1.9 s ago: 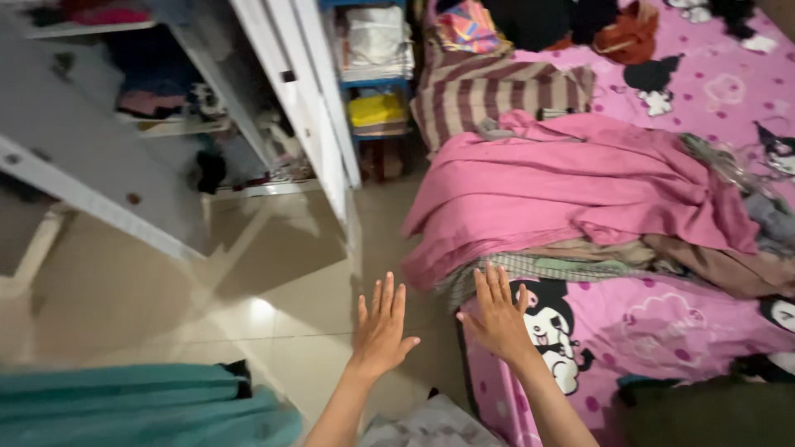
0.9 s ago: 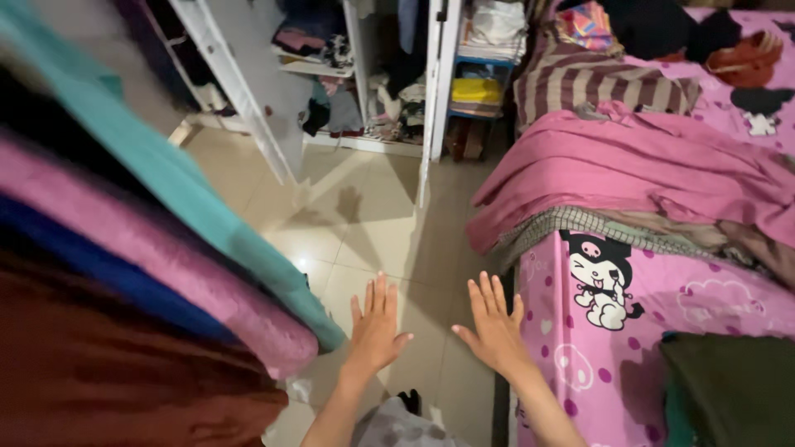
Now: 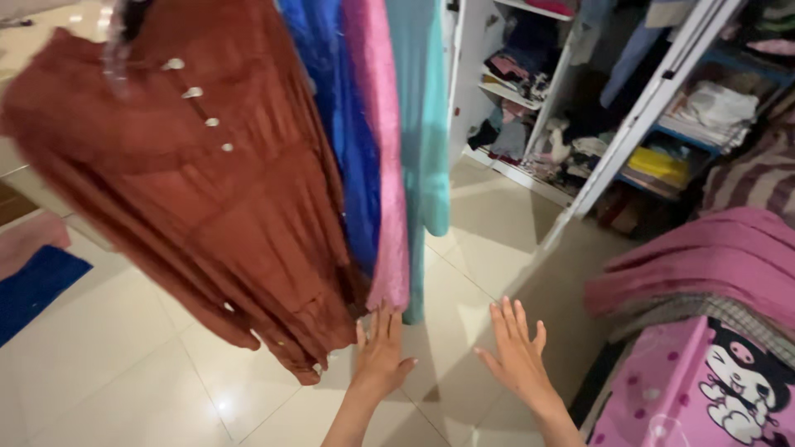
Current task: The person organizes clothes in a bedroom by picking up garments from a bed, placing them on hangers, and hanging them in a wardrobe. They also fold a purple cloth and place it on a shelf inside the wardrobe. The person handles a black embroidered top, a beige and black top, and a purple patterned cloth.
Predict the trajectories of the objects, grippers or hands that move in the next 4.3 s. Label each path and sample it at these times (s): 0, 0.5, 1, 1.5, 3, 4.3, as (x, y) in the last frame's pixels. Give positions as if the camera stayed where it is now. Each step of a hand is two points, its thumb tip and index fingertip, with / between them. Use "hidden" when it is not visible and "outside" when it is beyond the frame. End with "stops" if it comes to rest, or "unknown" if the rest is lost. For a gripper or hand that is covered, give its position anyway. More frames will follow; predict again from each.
left hand: (413, 363)/(395, 306) (355, 406)/(340, 346) outside/(354, 382) outside outside outside
right hand: (478, 350)/(494, 305) (426, 385)/(446, 336) (447, 445)/(474, 394) outside outside outside

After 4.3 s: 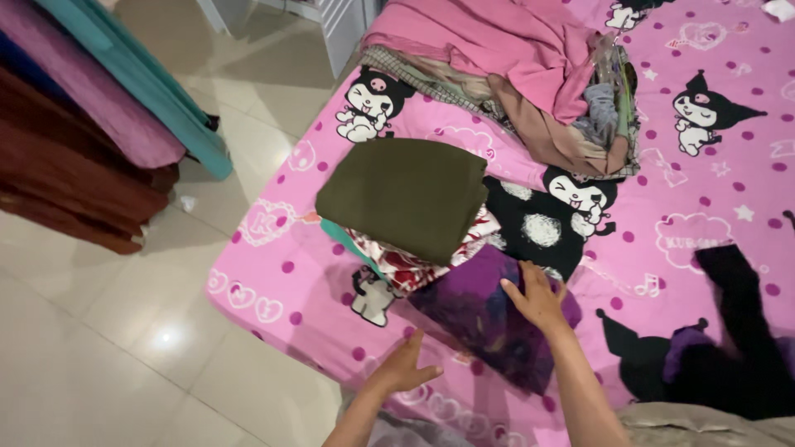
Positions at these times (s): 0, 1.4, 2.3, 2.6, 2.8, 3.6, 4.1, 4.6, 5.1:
folded purple floral cloth: (492, 317) (438, 359) (284, 407) (151, 426) (110, 412) (87, 248) (17, 172) (3, 109) (43, 12)
left hand: (438, 370)/(421, 326) (400, 361)/(403, 344) (234, 421)/(267, 388) outside/(175, 406) outside/(142, 398) (69, 302)/(117, 274) outside/(53, 190) outside/(12, 122) (38, 50)/(42, 31)
right hand: (501, 283)/(522, 260) (449, 317)/(447, 304) (330, 346)/(322, 308) (221, 372)/(224, 315) (187, 359)/(199, 305) (151, 219)/(168, 211) (119, 172)/(139, 155) (113, 128)/(139, 113) (140, 49)/(165, 38)

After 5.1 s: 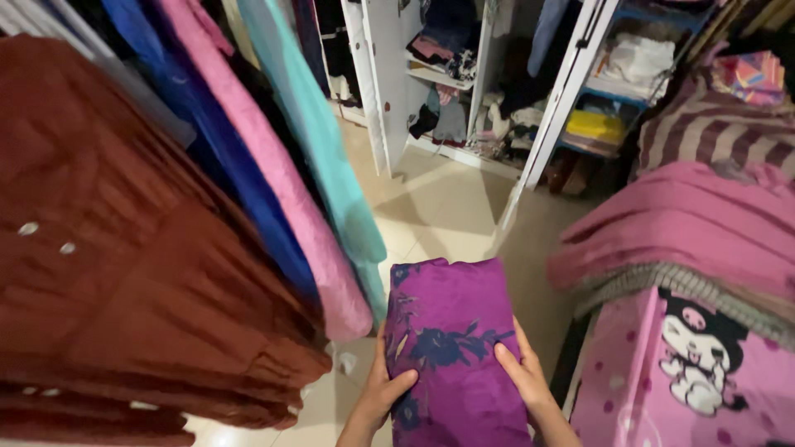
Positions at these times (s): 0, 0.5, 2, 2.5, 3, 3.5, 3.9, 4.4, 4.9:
folded purple floral cloth: (455, 351) (449, 250) (421, 106) (366, 88) (322, 83) (301, 60) (294, 44) (289, 13) outside
left hand: (416, 374)/(389, 320) (416, 261)/(402, 234) (403, 111)/(383, 108) (349, 95)/(332, 90) (307, 92)/(292, 89) (286, 64)/(272, 65) (280, 48)/(270, 50) (273, 11)/(268, 11) outside
right hand: (498, 347)/(505, 316) (485, 248)/(492, 227) (444, 97)/(442, 95) (386, 81)/(384, 82) (342, 74)/(342, 72) (322, 55)/(323, 54) (315, 37)/(318, 36) (308, 6)/(316, 7) outside

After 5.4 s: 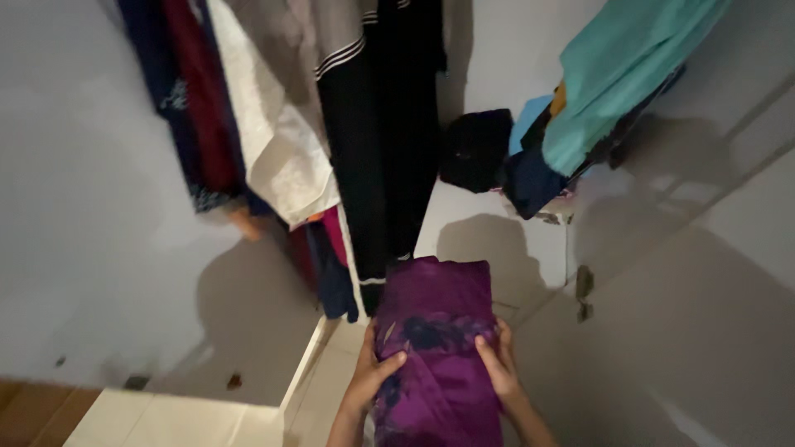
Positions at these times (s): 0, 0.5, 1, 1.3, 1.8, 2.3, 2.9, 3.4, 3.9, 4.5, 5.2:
folded purple floral cloth: (437, 350) (490, 318) (504, 311) (507, 306) (509, 306) (508, 303) (462, 221) stops
left hand: (404, 354)/(383, 316) (462, 300)/(441, 272) (487, 288)/(453, 273) (492, 277)/(463, 264) (513, 316)/(481, 274) (503, 315)/(483, 273) (483, 310)/(476, 263) (436, 309)/(434, 260) (430, 345)/(416, 293) (435, 432)/(393, 390) outside
right hand: (481, 336)/(493, 315) (535, 290)/(543, 280) (546, 273)/(548, 267) (542, 261)/(544, 256) (519, 293)/(541, 257) (517, 297)/(541, 268) (498, 292)/(520, 260) (464, 291)/(490, 261) (443, 320)/(459, 283) (440, 388)/(437, 341) outside/(453, 428)

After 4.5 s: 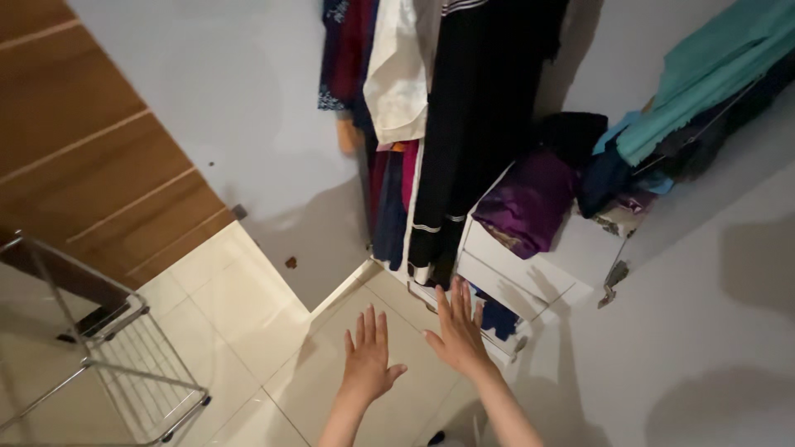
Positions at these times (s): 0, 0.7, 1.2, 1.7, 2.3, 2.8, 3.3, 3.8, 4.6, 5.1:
left hand: (404, 370)/(379, 313) (379, 442)/(348, 377) outside/(358, 433) outside outside outside outside outside outside unknown
right hand: (427, 333)/(443, 286) (409, 429)/(422, 369) outside/(426, 422) outside outside outside outside outside outside unknown

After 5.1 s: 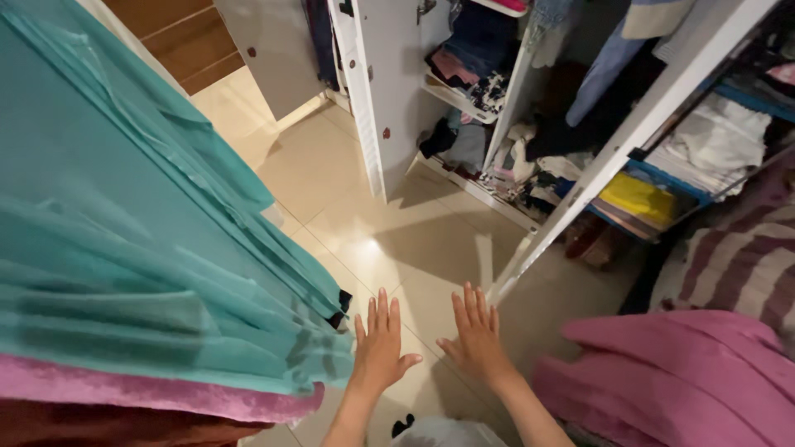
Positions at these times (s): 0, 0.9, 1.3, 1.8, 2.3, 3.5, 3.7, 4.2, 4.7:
left hand: (420, 360)/(391, 300) (479, 421)/(449, 351) outside/(409, 397) outside outside outside outside outside outside
right hand: (439, 342)/(456, 293) (500, 389)/(519, 334) outside/(490, 396) outside outside outside outside outside outside

